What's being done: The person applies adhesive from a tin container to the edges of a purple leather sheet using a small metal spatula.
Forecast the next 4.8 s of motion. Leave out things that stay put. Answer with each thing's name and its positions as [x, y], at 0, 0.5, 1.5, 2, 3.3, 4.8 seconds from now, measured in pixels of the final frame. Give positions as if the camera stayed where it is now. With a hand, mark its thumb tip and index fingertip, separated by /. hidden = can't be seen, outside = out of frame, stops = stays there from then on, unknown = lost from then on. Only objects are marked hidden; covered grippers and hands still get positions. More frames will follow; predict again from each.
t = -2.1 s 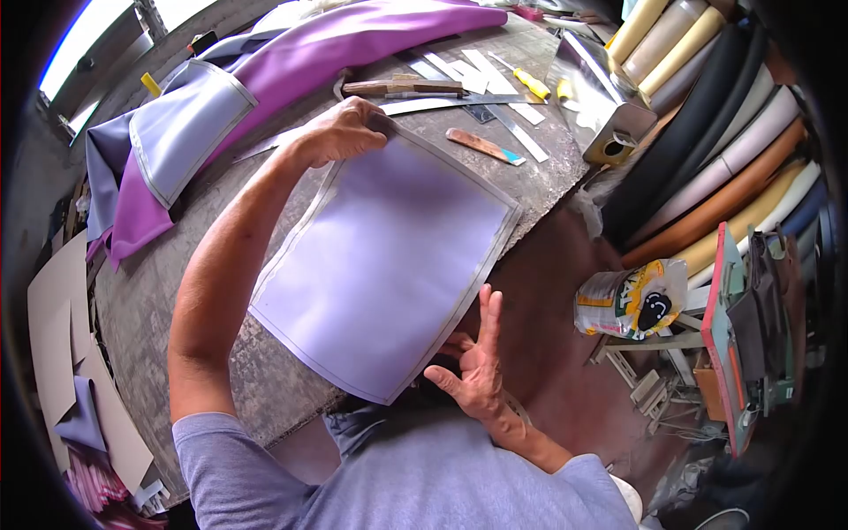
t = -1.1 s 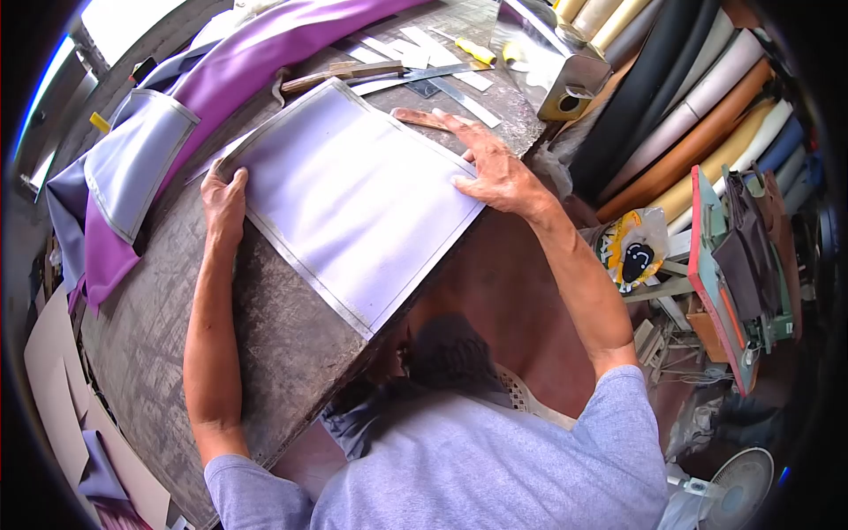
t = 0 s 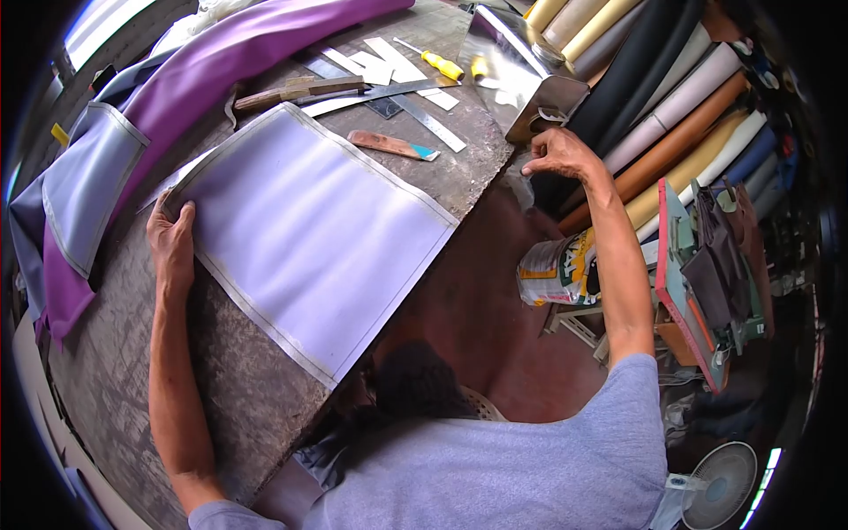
right hand: [527, 174]/[542, 160] [507, 217]/[507, 207] [420, 323]/[421, 317] [438, 294]/[440, 286] [525, 176]/[538, 159] [377, 366]/[377, 361]

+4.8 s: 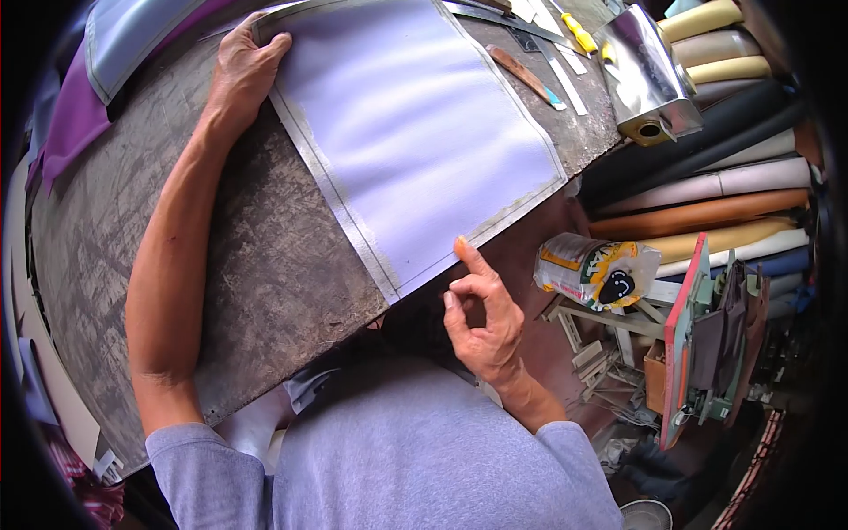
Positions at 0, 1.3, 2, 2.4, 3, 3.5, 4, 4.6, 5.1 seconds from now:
right hand: [449, 293]/[458, 287] [425, 324]/[431, 321] [433, 310]/[437, 307] [417, 323]/[427, 322] [521, 245]/[530, 237] [555, 231]/[556, 238] [631, 163]/[643, 156] [628, 153]/[637, 147] [612, 199]/[616, 187]

